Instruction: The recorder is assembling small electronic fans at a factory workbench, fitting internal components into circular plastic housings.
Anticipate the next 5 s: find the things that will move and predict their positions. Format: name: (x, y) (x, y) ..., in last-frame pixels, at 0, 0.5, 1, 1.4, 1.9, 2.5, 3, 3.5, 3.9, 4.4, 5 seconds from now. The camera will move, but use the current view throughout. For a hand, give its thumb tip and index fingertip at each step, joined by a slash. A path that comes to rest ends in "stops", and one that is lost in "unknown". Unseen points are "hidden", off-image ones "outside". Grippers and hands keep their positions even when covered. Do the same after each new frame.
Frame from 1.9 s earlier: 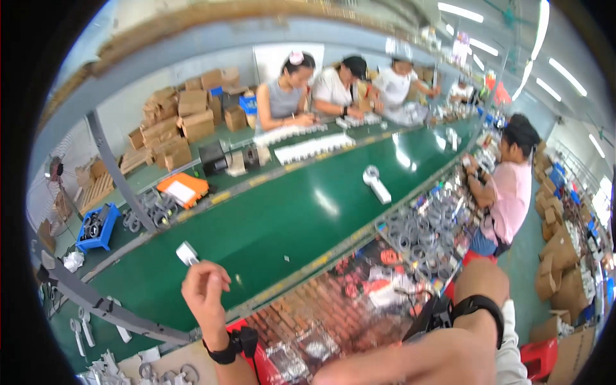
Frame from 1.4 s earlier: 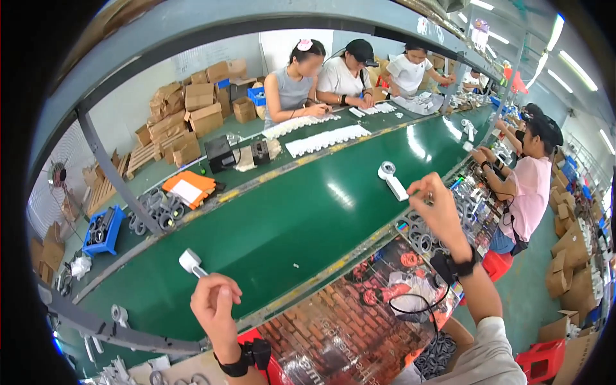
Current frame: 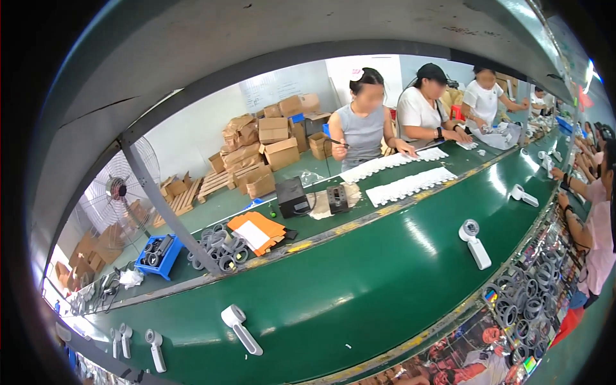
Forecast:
left hand: outside (434, 383)/(437, 381) (433, 381)/(437, 381) (431, 360)/(435, 357) (426, 365)/(428, 366) (413, 368)/(416, 369) outside unknown

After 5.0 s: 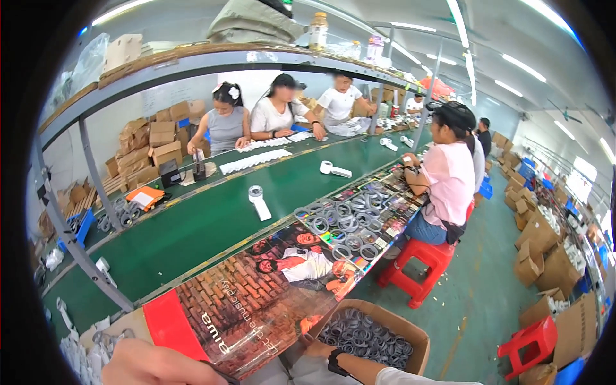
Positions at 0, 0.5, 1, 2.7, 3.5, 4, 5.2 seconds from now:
left hand: outside outside outside/(175, 384) (228, 258)/(231, 252) (234, 258)/(235, 250) (244, 253)/(241, 245) (241, 258)/(241, 247)
right hand: (301, 351)/(298, 335) (337, 353)/(333, 348) (341, 355)/(327, 355) (231, 250)/(229, 251) (234, 251)/(228, 249) (243, 249)/(237, 240) (242, 250)/(236, 245)

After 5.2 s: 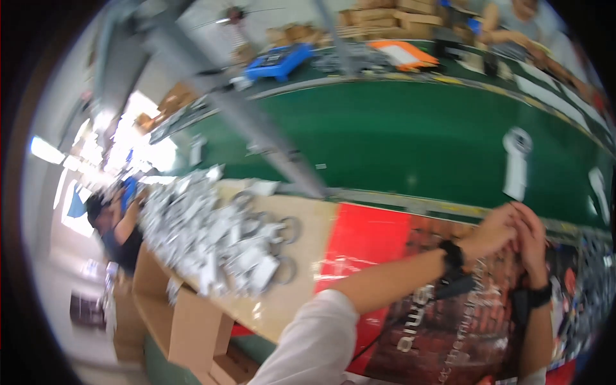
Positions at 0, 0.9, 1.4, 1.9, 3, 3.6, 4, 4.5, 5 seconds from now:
left hand: (506, 231)/(515, 217) (509, 224)/(511, 222) (508, 225)/(512, 224) (499, 213)/(505, 202) (498, 222)/(501, 216) (485, 219)/(489, 213) (495, 214)/(495, 215) (506, 208)/(503, 216) (508, 225)/(504, 234)
right hand: (512, 218)/(507, 203) (541, 329)/(535, 320) (507, 360)/(508, 352) (510, 218)/(508, 208) (502, 222)/(500, 219) (495, 220)/(494, 220) unknown

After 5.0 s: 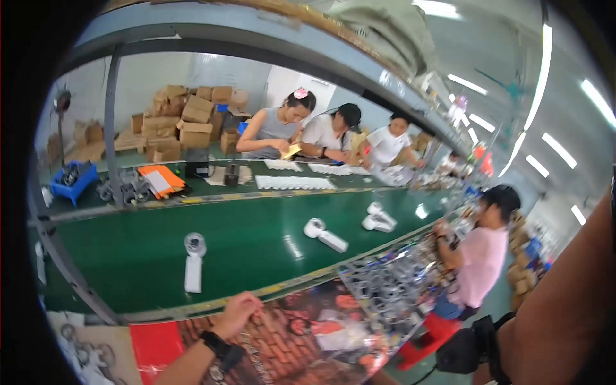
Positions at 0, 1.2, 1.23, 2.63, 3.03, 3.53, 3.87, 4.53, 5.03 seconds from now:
left hand: (257, 299)/(258, 306) (259, 305)/(260, 311) (257, 305)/(258, 311) (243, 312)/(244, 305) (247, 310)/(247, 302) stops
right hand: outside (318, 319)/(341, 278) (309, 326)/(328, 286) (241, 292)/(237, 290) stops

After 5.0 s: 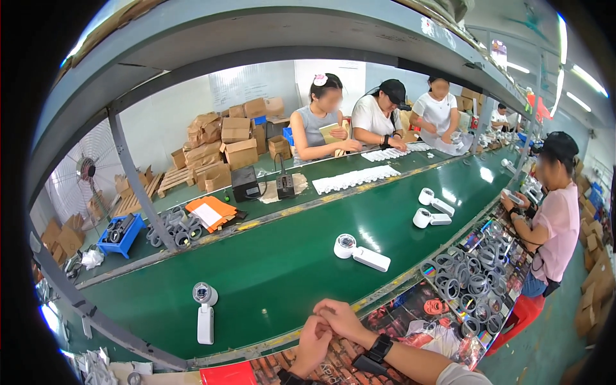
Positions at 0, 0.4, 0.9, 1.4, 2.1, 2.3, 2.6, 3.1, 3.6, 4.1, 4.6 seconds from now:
gray plastic ring: hidden hidden hidden hidden (395, 353) (397, 355) (379, 366) (363, 324) (314, 252) (341, 305) (339, 362)
white handheld fan: (361, 253) (361, 253) (361, 253) (361, 253) (361, 253) (361, 253) (361, 253) (361, 253) (334, 262) (325, 323) (291, 334)
left hand: (329, 331)/(328, 323) (329, 332)/(328, 325) (327, 328)/(327, 323) (327, 329)/(330, 324) (335, 325)/(335, 323) (339, 326)/(339, 323) (342, 325)/(342, 322) (317, 303)/(318, 297) (169, 297)/(162, 285) (315, 344)/(285, 296) (300, 363)/(263, 299)
right hand: (321, 310)/(317, 310) (321, 310)/(316, 310) (351, 274)/(346, 272) (424, 259)/(418, 254) (404, 365)/(400, 354) (401, 366)/(389, 350) outside/(365, 354) (367, 343)/(355, 297) (314, 265)/(311, 245) (319, 340)/(325, 286) outside/(353, 343)

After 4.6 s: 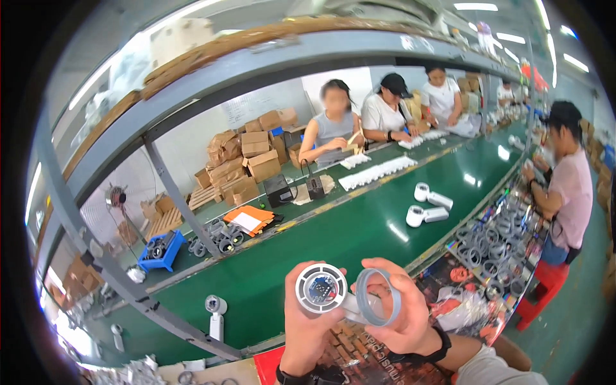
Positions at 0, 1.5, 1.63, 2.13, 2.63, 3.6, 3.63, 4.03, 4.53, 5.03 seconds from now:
gray plastic ring: (377, 296) (376, 283) (378, 283) (349, 283) (376, 307) (291, 268) (292, 271) (309, 276) (301, 245) (301, 245)
white handheld fan: (337, 296) (338, 294) (337, 293) (347, 289) (370, 308) (314, 295) (314, 298) (324, 287) (313, 258) (313, 258)
white handheld fan: (425, 216) (425, 216) (425, 216) (425, 216) (425, 216) (425, 216) (425, 216) (425, 216) (425, 216) (376, 242)
left hand: (347, 308)/(314, 263) (349, 307)/(309, 269) (345, 307)/(308, 270) (350, 295)/(327, 268) (379, 311)/(370, 282) (270, 275)/(282, 261) (272, 275)/(281, 263) (280, 277)/(268, 257) (296, 286)/(289, 270) (327, 293)/(314, 269)
right hand: (361, 331)/(384, 272) (361, 317)/(370, 267) (362, 317)/(370, 266) (355, 306)/(343, 274) (356, 278)/(351, 286) (331, 307)/(316, 310) (330, 310)/(316, 313) (335, 292)/(330, 294) (366, 264)/(369, 248) (389, 253)/(391, 245)

